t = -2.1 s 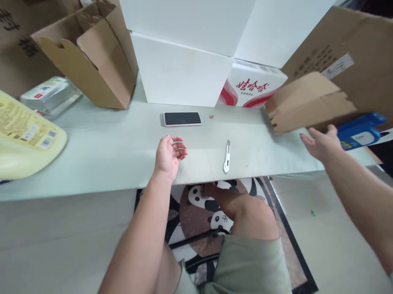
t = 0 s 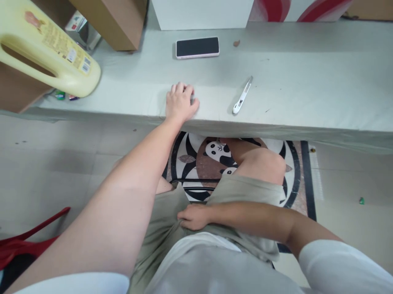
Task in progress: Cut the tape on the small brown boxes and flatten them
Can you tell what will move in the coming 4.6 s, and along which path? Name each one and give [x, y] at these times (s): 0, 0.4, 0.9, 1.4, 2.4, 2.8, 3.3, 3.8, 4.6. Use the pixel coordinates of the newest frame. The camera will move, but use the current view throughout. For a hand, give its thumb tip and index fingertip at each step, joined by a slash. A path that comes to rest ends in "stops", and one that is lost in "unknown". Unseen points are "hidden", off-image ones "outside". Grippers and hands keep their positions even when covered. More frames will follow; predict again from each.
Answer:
small brown cardboard box: [117, 23] [117, 23] [117, 23] [117, 23] [117, 23] outside outside outside [149, 42]
left hand: [195, 101]/[196, 96] [196, 100]/[197, 97] [195, 102]/[198, 96] [193, 102]/[194, 97] [133, 55]/[133, 40] [74, 1]/outside [165, 58]/[152, 54] outside unknown
right hand: [180, 227]/[180, 226] [180, 218]/[185, 214] [178, 222]/[179, 214] [174, 205]/[172, 199] [156, 89]/[157, 98] [152, 101]/[153, 107] [181, 79]/[180, 62] [205, 68]/[213, 46] [200, 73]/[196, 52]

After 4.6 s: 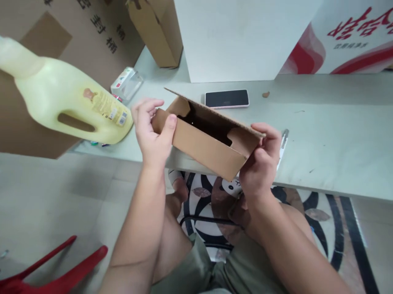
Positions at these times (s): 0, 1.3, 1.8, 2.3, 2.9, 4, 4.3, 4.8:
small brown cardboard box: [209, 137] [226, 110] [237, 127] [207, 152] [226, 151] [221, 149] [224, 152] [225, 153]
white utility knife: [283, 145] [283, 145] [283, 145] [281, 147] [306, 129] [237, 143] [228, 139] [231, 141]
right hand: [253, 149]/[248, 129] [254, 158]/[244, 124] [240, 149]/[235, 143] [271, 150]/[270, 145] [286, 146]/[291, 132] [243, 155]/[223, 145] [238, 152]/[221, 143] [245, 156]/[227, 154]

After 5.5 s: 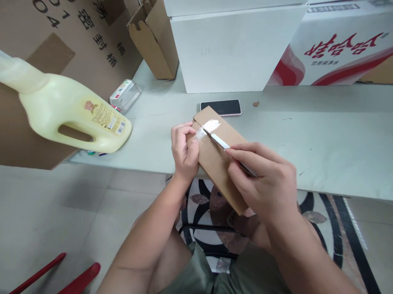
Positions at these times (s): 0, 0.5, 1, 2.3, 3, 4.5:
small brown cardboard box: [221, 159] [223, 160] [221, 159] [223, 159] [224, 155] [205, 143]
white utility knife: [226, 148] [231, 147] [240, 157] [234, 150] [264, 137] [278, 140]
left hand: [193, 140]/[196, 136] [194, 140]/[196, 135] [195, 140]/[194, 135] [197, 140]/[197, 134] [195, 139]/[189, 125] [146, 122]/[152, 122]
right hand: [235, 159]/[222, 156] [246, 157]/[232, 158] [240, 162]/[231, 151] [236, 158]/[225, 156] [269, 157]/[263, 145] [227, 172]/[229, 147]

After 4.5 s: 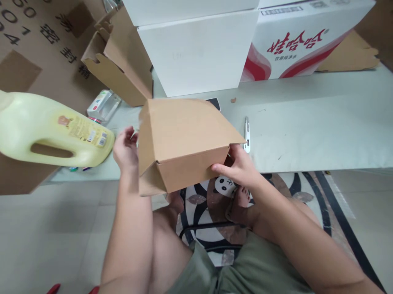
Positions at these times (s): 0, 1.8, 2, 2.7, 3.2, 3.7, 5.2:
small brown cardboard box: [187, 143] [182, 143] [172, 136] [184, 132] outside outside hidden
right hand: [208, 167]/[210, 144] [249, 128]/[241, 131] [246, 128]/[248, 126] [226, 143]/[229, 149] outside outside [193, 157]/[191, 152]

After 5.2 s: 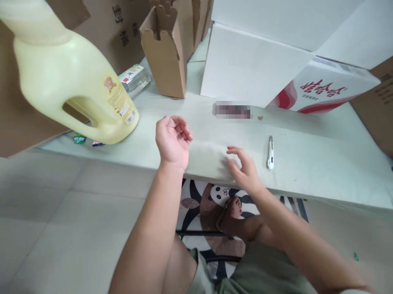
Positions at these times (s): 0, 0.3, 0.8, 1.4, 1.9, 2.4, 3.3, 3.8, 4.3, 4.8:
small brown cardboard box: [166, 53] [166, 53] [166, 53] [172, 52] [169, 56] [214, 125] [206, 141] [221, 152] [223, 158] [219, 155]
left hand: [163, 108]/[180, 124] [187, 114]/[197, 128] [197, 114]/[200, 123] [187, 58]/[188, 39] [183, 63]/[185, 56] [263, 144]/[263, 137] [215, 111]/[218, 115] [211, 143]/[209, 136] [210, 134]/[197, 146] [216, 134]/[214, 121]
right hand: [228, 158]/[224, 154] [218, 177]/[213, 173] [222, 174]/[216, 171] [218, 177]/[211, 174] [219, 176]/[211, 173] [277, 164]/[283, 152] [293, 153]/[288, 146] [301, 162]/[286, 151] [285, 165]/[285, 153] [291, 166]/[278, 159]

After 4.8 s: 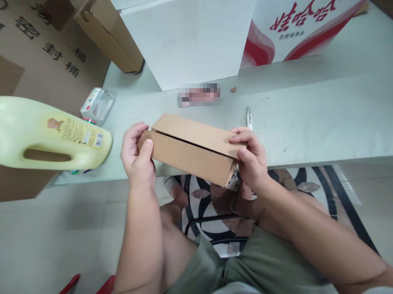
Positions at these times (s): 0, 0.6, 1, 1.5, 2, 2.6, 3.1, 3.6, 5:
small brown cardboard box: [193, 149] [175, 131] [193, 112] [208, 129] [194, 147] [198, 146] [205, 144] [203, 142] [198, 120]
white utility knife: [249, 120] [249, 120] [249, 120] [249, 120] [249, 120] [246, 112] [256, 157] [230, 153] [262, 131]
left hand: [150, 140]/[144, 128] [135, 128]/[148, 122] [155, 137]/[174, 139] [203, 160]/[201, 158] [171, 152]/[179, 132] [182, 149]/[188, 133] [195, 147]/[190, 141] [196, 146]/[192, 140] [165, 143]/[160, 137]
right hand: [239, 150]/[229, 144] [235, 136]/[229, 128] [222, 163]/[211, 132] [243, 150]/[233, 137] [235, 136]/[226, 134] [249, 131]/[244, 119] [246, 155]/[232, 151] [216, 152]/[207, 146] [224, 145]/[223, 123]

